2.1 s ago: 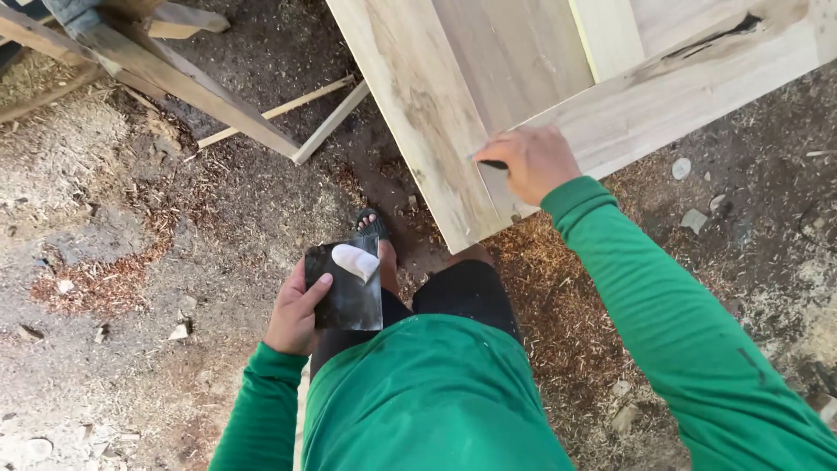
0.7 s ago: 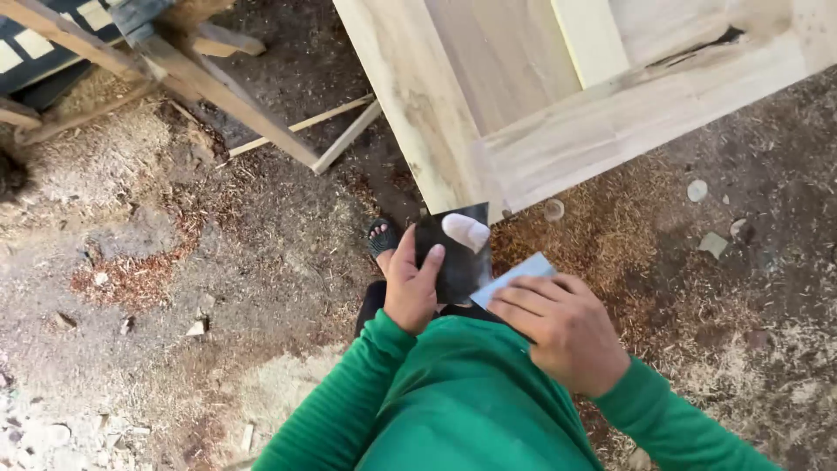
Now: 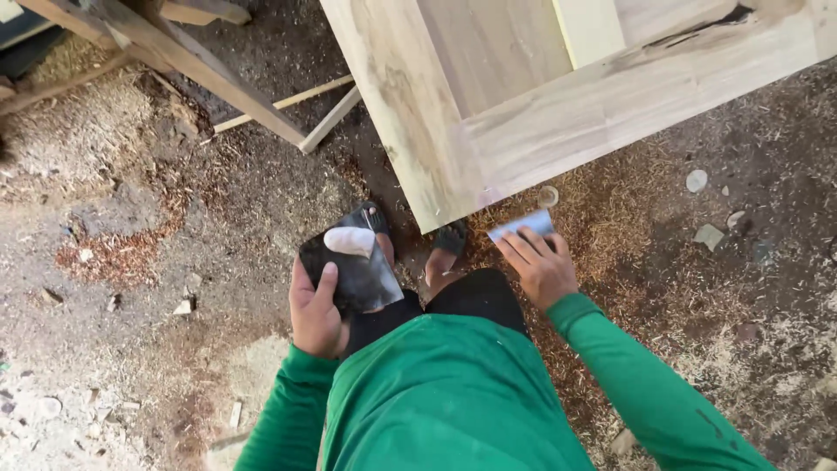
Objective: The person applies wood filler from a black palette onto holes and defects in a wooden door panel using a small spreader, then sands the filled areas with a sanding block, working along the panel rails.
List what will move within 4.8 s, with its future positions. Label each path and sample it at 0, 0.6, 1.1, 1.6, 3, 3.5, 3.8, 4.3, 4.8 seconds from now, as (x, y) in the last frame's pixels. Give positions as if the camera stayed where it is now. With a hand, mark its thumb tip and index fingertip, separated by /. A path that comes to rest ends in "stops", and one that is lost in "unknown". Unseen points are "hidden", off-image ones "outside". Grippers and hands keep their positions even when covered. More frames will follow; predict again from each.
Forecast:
black metal palette with wood filler: (353, 262) (372, 259) (424, 260) (457, 236) (410, 119) (395, 110) (393, 115) (394, 115) (390, 121)
small metal spreader: (522, 230) (507, 207) (484, 251) (523, 306) (474, 227) (469, 220) (453, 230) (475, 227) (481, 217)
left hand: (333, 265)/(324, 237) (352, 259)/(349, 234) (408, 245)/(412, 216) (437, 231)/(434, 201) (403, 100)/(419, 76) (389, 91)/(406, 69) (387, 92)/(403, 74) (389, 93)/(406, 75) (386, 99)/(400, 84)
right hand: (520, 260)/(498, 240) (519, 236)/(492, 211) (492, 295)/(458, 284) (527, 322)/(522, 319) (458, 230)/(491, 221) (449, 220)/(489, 215) (440, 234)/(472, 223) (473, 232)/(494, 217) (468, 210)/(506, 208)

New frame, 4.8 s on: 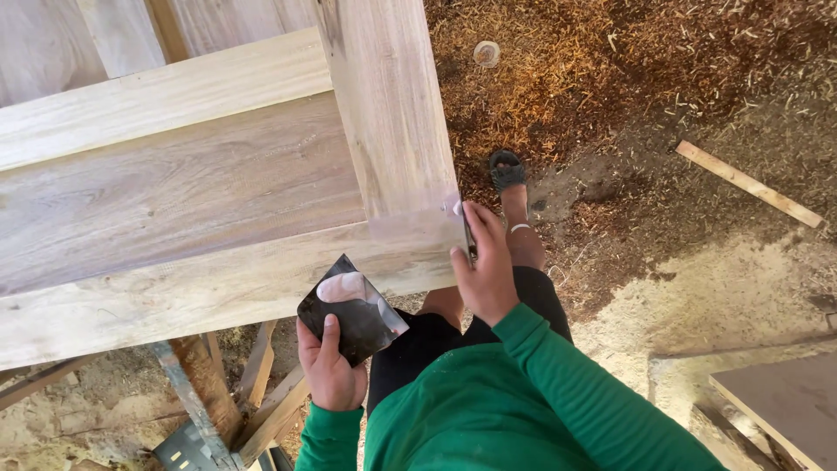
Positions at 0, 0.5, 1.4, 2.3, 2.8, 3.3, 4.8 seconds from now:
black metal palette with wood filler: (352, 311) (350, 313) (383, 314) (363, 321) (377, 328) (357, 337) (336, 377)
small metal spreader: (468, 235) (450, 236) (475, 255) (495, 277) (449, 300) (494, 206) (429, 461)
left hand: (330, 316)/(320, 294) (328, 320)/(317, 296) (360, 318)/(355, 286) (341, 326)/(332, 299) (355, 330)/(353, 296) (333, 343)/(324, 312) (308, 396)/(288, 358)
right hand: (457, 249)/(466, 204) (434, 269)/(448, 213) (495, 306)/(464, 295) (480, 317)/(457, 300) (489, 331)/(449, 330) (499, 221)/(483, 200) (465, 463)/outside

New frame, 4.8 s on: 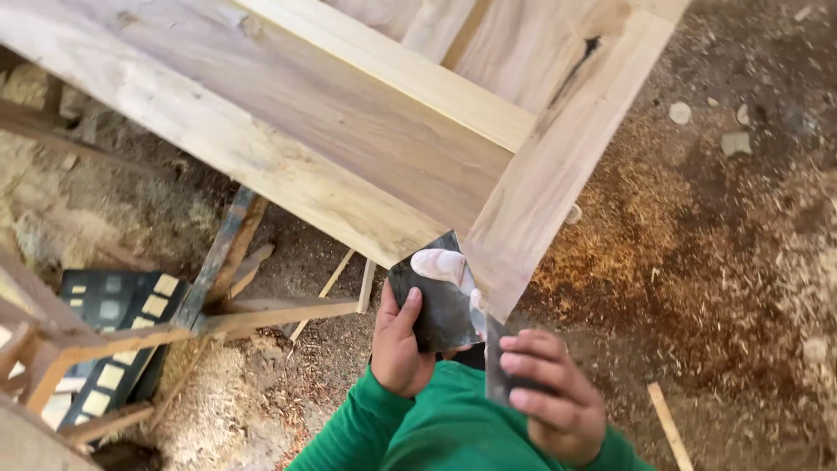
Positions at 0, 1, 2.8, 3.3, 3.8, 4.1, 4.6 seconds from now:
black metal palette with wood filler: (438, 294) (248, 351) (242, 295) (444, 377) (570, 316) (661, 233) (825, 123)
small metal spreader: (507, 364) (463, 331) hidden hidden (626, 394) (759, 334) outside
left hand: (416, 290)/(415, 261) (216, 347)/(227, 318) (228, 278)/(246, 261) (429, 342)/(449, 326) (555, 294)/(567, 273) (649, 222)/(655, 205) (812, 104)/(806, 87)
right hand: (520, 384)/(517, 383) (466, 330)/(470, 303) unknown

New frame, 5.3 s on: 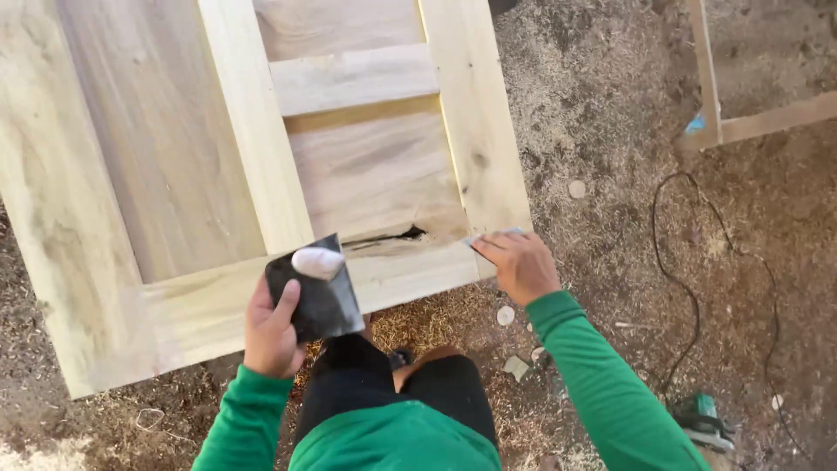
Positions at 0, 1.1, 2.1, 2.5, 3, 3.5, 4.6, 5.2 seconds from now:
black metal palette with wood filler: (315, 289) (341, 284) (346, 286) (354, 287) (352, 293) (423, 287) (408, 276) (401, 285)
small metal spreader: (494, 239) (493, 270) (481, 228) (494, 275) (484, 254) (472, 326) (507, 277) (502, 280)
left hand: (296, 282)/(298, 258) (324, 277)/(325, 256) (327, 279)/(328, 260) (335, 276)/(338, 257) (335, 284)/(335, 264) (408, 273)/(408, 253) (395, 268)/(394, 248) (386, 278)/(386, 258)
right hand: (496, 258)/(475, 244) (499, 299)/(476, 269) (483, 261)/(462, 232) (503, 304)/(478, 277) (487, 280)/(465, 263) (486, 352)/(472, 335) (505, 308)/(488, 282) (505, 313)/(485, 285)

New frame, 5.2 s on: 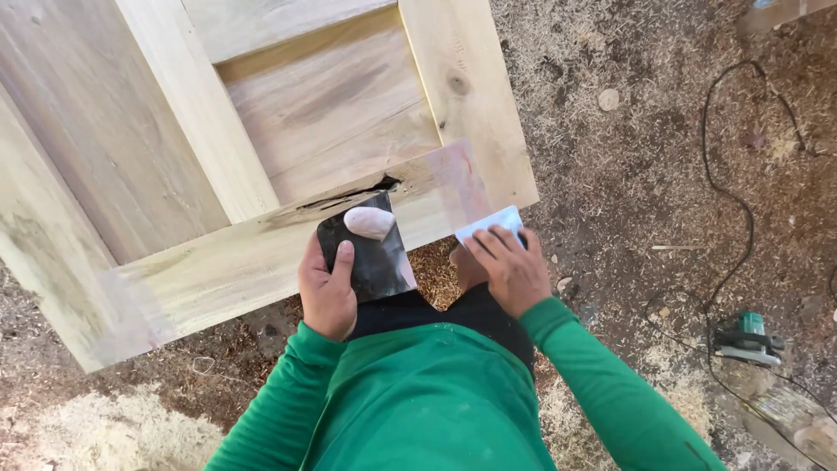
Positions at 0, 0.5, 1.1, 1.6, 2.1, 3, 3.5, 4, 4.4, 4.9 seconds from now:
black metal palette with wood filler: (366, 250) (411, 247) (369, 236) (491, 237) (649, 168) (441, 249) (488, 232) (540, 208) (533, 188) (572, 78)
small metal spreader: (490, 230) (535, 226) (538, 193) (561, 268) (807, 117) (489, 62) (477, 26) (464, 18) (534, 81) outside
left hand: (347, 244)/(348, 221) (389, 237)/(390, 216) (349, 227)/(351, 206) (472, 217)/(473, 194) (633, 163)/(617, 135) (429, 261)/(409, 255) (478, 251)/(455, 250) (533, 229)/(509, 232) (531, 214)/(506, 215) (555, 106)/(521, 105)
right hand: (495, 266)/(471, 238) (531, 262)/(513, 228) (545, 228)/(519, 201) (591, 285)/(580, 264) (809, 162)/(777, 147) (514, 62)/(477, 74) (506, 45)/(478, 69) (488, 4)/(461, 30) (572, 41)/(542, 83) outside

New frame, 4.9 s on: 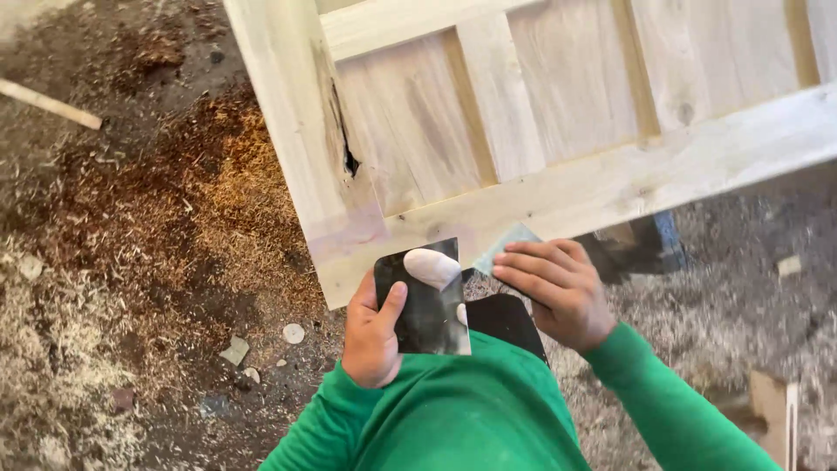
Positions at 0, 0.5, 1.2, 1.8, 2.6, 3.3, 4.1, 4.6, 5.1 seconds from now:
black metal palette with wood filler: (422, 298) (332, 299) (272, 283) (278, 290) (277, 317) (324, 314) (399, 315) (481, 319) (512, 296)
small metal spreader: (509, 254) (456, 264) (418, 227) (427, 225) (421, 215) (515, 235) (532, 240) (562, 283) (568, 309)
left hand: (400, 283)/(405, 258) (309, 298)/(308, 281) (248, 285)/(250, 271) (254, 288)/(256, 273) (253, 320)/(252, 304) (301, 313)/(304, 294) (379, 313)/(377, 292) (450, 291)/(458, 258) (498, 275)/(510, 255)
right hand: (523, 284)/(492, 276) (477, 283)/(442, 272) (424, 257)/(398, 230) (429, 247)/(402, 234) (433, 238)/(417, 249) (528, 263)/(498, 242) (548, 248)/(533, 228) (562, 326)/(550, 315) (568, 360)/(544, 330)

